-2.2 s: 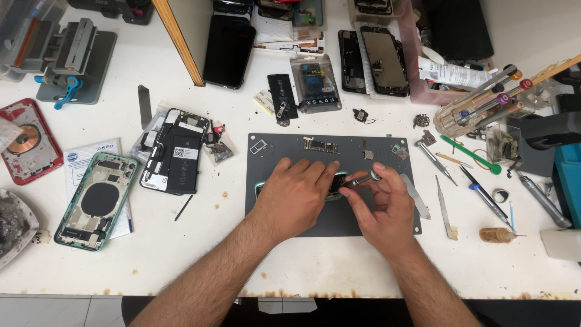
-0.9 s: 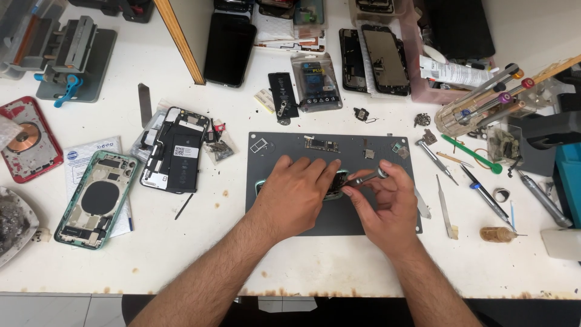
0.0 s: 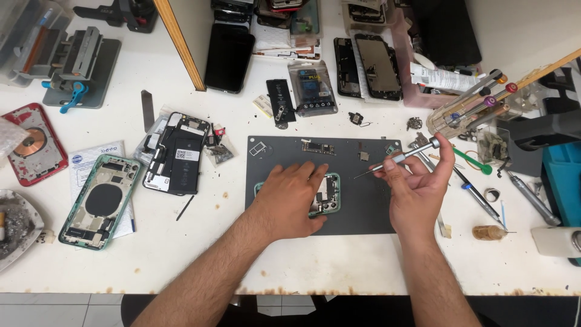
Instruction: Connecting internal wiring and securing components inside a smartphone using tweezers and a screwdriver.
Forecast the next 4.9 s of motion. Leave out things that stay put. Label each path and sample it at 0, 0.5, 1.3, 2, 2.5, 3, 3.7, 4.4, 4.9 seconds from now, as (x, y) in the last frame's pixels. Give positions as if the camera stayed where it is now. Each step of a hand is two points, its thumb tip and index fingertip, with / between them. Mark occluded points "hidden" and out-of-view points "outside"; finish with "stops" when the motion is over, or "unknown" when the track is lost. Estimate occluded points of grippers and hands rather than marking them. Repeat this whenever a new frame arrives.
mint green phone housing: (101, 202) (101, 202) (101, 202) (103, 199) (106, 196) (85, 202) (333, 245) (313, 215) (312, 212)
silver precision screwdriver: (398, 159) (403, 155) (421, 166) (415, 165) (419, 170) (409, 182) (434, 191) (420, 196) (415, 197)
left hand: (319, 218)/(323, 168) (321, 219)/(320, 169) (326, 211)/(317, 168) (117, 221)/(53, 196) (123, 215)/(82, 213) (111, 224)/(55, 210) (328, 279)/(329, 222) (302, 233)/(316, 197) (301, 228)/(317, 197)
right hand: (392, 164)/(439, 137) (394, 161)/(451, 136) (408, 168)/(418, 160) (409, 170)/(414, 157) (415, 172)/(417, 161) (406, 187)/(405, 175) (427, 194)/(432, 183) (400, 206)/(462, 182) (396, 206)/(448, 182)

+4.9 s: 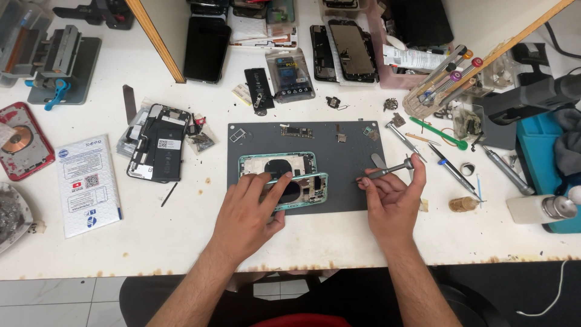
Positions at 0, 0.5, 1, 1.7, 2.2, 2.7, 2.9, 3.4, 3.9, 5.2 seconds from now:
mint green phone housing: (289, 193) (288, 192) (288, 191) (287, 190) (288, 189) (288, 190) (287, 189) (288, 190) (288, 189) (283, 121)
silver precision screwdriver: (384, 172) (386, 172) (385, 174) (384, 176) (386, 175) (387, 175) (386, 175) (384, 174) (382, 175) (354, 110)
left hand: (277, 207)/(289, 176) (277, 206)/(289, 174) (277, 206)/(288, 175) (276, 205)/(287, 174) (276, 205)/(288, 174) (276, 205)/(287, 173) (276, 205)/(287, 173) (276, 205)/(287, 173) (277, 204)/(287, 172) (274, 142)/(281, 100)
right hand: (368, 182)/(413, 155) (372, 182)/(415, 158) (373, 184)/(413, 161) (372, 186)/(409, 163) (374, 185)/(414, 162) (375, 184)/(415, 161) (374, 185)/(414, 162) (372, 184)/(410, 161) (372, 185)/(409, 161) (338, 122)/(390, 88)

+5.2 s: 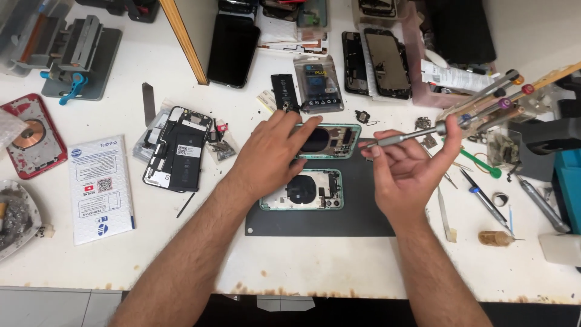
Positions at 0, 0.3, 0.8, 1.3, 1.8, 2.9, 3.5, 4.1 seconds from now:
silver precision screwdriver: (399, 138) (374, 143) (372, 141) (368, 138) (366, 138) (367, 136) stops
left hand: (302, 159)/(315, 118) (300, 160)/(320, 126) stops
right hand: (379, 148)/(446, 120) (357, 156)/(411, 122) (358, 152)/(403, 119) (356, 149)/(396, 117) (356, 149)/(394, 117) (357, 148)/(396, 116) (355, 148)/(394, 116) (369, 136)/(388, 109)

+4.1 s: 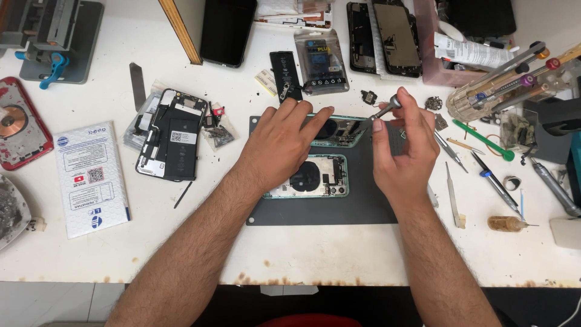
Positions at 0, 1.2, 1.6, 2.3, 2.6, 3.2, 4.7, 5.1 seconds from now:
mint green phone housing: (305, 176) (305, 176) (305, 176) (305, 176) (305, 176) (305, 176) (348, 154) (333, 181)
mint green phone housing: (326, 130) (326, 128) (311, 116) (157, 152) (85, 192) (98, 189) stops
silver precision screwdriver: (378, 114) (541, 130) (445, 176) (448, 175) (449, 175) (447, 177) (446, 189) (446, 189)
left hand: (303, 143)/(326, 112) (307, 144)/(326, 105) (311, 145)/(301, 86) (181, 187)/(133, 163) (117, 202)/(60, 211) (236, 201)/(202, 154) (365, 192)/(331, 138) (352, 176)/(355, 164)
right hand: (379, 119)/(402, 88) (571, 125)/(568, 129) (444, 180)/(444, 172) (446, 179)/(450, 167) (447, 178)/(449, 165) (445, 177)/(450, 165) (380, 165)/(370, 151) (366, 165)/(357, 152)

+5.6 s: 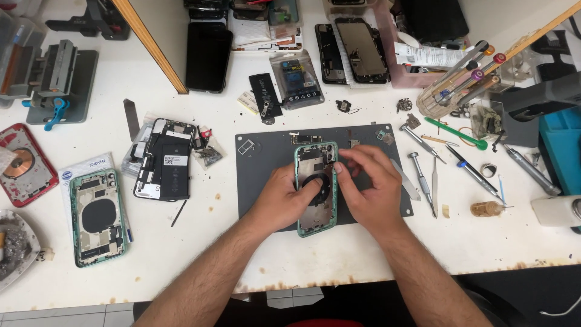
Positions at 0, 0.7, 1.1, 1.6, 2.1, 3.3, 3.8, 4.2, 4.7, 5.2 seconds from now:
left hand: (320, 176)/(318, 186) (315, 178)/(310, 192) (317, 177)/(313, 190) (312, 176)/(310, 187) (311, 175)/(309, 187) (308, 169)/(306, 185) (315, 166)/(318, 185) (316, 169)/(320, 183) (316, 167)/(321, 180) (313, 171)/(318, 183)
right hand: (340, 164)/(341, 149) (324, 157)/(321, 153) (323, 156)/(321, 153) (322, 168)/(322, 156) (325, 162)/(323, 160) (325, 159)/(322, 155) (323, 156)/(324, 148) stops

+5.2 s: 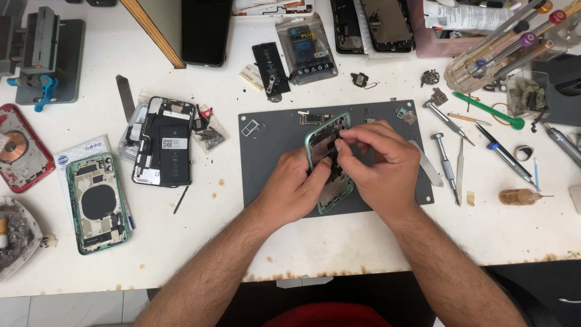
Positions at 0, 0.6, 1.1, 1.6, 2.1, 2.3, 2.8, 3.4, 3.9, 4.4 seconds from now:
left hand: (324, 157)/(329, 170) (327, 157)/(327, 176) (328, 157)/(329, 176) (329, 161)/(329, 178) (329, 161)/(328, 179) (329, 161)/(328, 180) (330, 156)/(335, 167) (327, 166)/(346, 149) (334, 167)/(346, 154) (331, 163)/(344, 151)
right hand: (338, 141)/(341, 133) (340, 142)/(343, 123) (341, 135)/(345, 125) (342, 134)/(347, 130) (346, 137)/(349, 132) (345, 136)/(349, 133) (348, 144)/(354, 141) (348, 157)/(353, 157) (349, 160)/(352, 165) (352, 154)/(355, 162)

